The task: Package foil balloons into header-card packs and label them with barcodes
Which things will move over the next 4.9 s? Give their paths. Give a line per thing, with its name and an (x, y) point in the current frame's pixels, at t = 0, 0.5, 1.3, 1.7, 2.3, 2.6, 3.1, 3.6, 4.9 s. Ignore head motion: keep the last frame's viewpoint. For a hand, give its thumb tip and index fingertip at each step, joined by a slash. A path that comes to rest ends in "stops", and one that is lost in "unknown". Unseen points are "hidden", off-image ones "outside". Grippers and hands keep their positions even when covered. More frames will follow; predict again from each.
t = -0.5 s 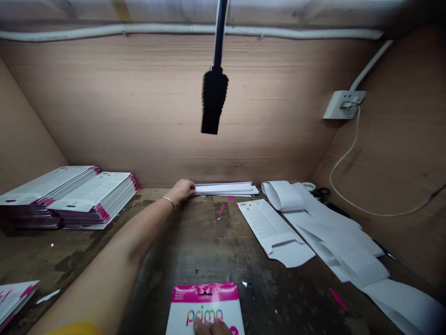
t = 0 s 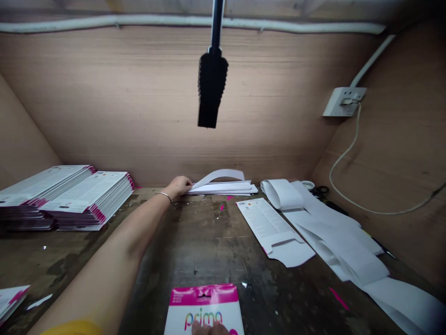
white paper strip: (217, 174) (243, 218) outside outside outside outside outside outside outside
left hand: (194, 188)/(192, 186) (211, 223)/(211, 223) outside outside outside outside outside outside outside

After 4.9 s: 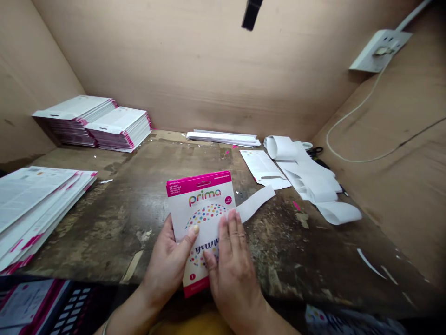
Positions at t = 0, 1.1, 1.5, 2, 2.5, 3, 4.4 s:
stack of pink and white birthday balloon packs: (204, 231) (221, 231) (216, 233) (215, 236) (213, 233) stops
white paper strip: (240, 212) (219, 225) (212, 225) (214, 227) (205, 222) (197, 222) (209, 223)
left hand: (198, 225)/(190, 209) (192, 223)/(198, 228) (187, 212)/(186, 213) (196, 225)/(197, 229) (192, 217)/(191, 222) (191, 215)/(189, 225) (200, 229)/(200, 230)
right hand: (210, 251)/(222, 219) (237, 225)/(227, 214) (227, 225)/(223, 217) (233, 231)/(235, 217) (210, 262)/(207, 230) (189, 286)/(198, 225) (199, 289)/(206, 234)

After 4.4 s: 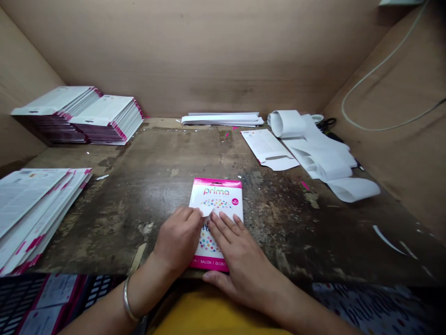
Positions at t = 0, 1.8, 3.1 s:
white paper strip: (211, 212) (222, 215) (213, 218)
piece of clear tape: hidden outside (219, 212)
left hand: (201, 219)/(202, 219) (204, 242)/(206, 226) (205, 240)/(208, 219)
right hand: (205, 278)/(208, 224) (400, 228)/(385, 225) (216, 213)/(220, 216)

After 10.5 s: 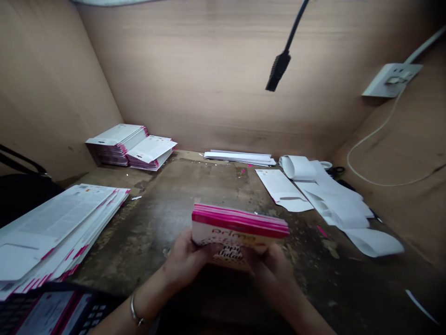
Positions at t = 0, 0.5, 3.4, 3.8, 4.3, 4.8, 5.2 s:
stack of pink and white birthday balloon packs: (236, 240) (228, 249) hidden (226, 250) stops
white paper strip: hidden hidden (256, 163) (247, 213) (251, 248) (237, 236) (247, 244)
left hand: (223, 246)/(223, 234) (217, 253)/(227, 247) (237, 166)/(237, 169) (235, 215)/(229, 199) (227, 234)/(225, 236) (193, 243)/(201, 236) (201, 252)/(207, 242)
right hand: (244, 248)/(238, 231) (237, 235)/(237, 227) unknown

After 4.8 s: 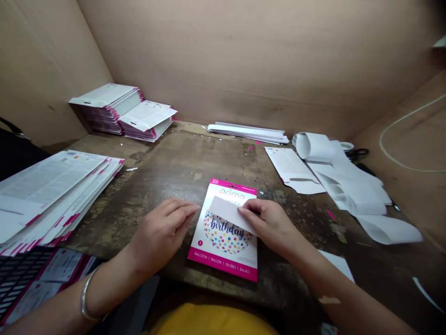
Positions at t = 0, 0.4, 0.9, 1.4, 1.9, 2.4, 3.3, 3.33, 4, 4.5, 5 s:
stack of pink and white birthday balloon packs: (227, 226) (228, 228) (230, 228) (226, 225) (228, 225) (222, 224) (235, 232) (236, 231) (235, 230) (233, 233) (233, 228)
white paper strip: (240, 215) (252, 224) (289, 239) (286, 244) (298, 243) (272, 219) (239, 232) (238, 232) (230, 223) (230, 226) (222, 219)
left hand: (191, 219)/(201, 213) (200, 228)/(207, 219) (209, 236)/(217, 223) (209, 207)/(203, 195) (235, 216)/(225, 205) (224, 216)/(210, 200) (220, 221)/(216, 207) (214, 216)/(217, 208) (207, 217)/(211, 219) (212, 223)/(214, 228) (215, 222)/(219, 220)
right hand: (242, 209)/(247, 222) (233, 210)/(243, 224) (235, 219)/(233, 212) (232, 237)/(226, 223) (246, 231)/(256, 208) (261, 245)/(255, 225) (262, 241)/(246, 223) (263, 238)/(247, 220) (247, 231)/(239, 219) (257, 246)/(252, 223) (209, 258)/(211, 223)

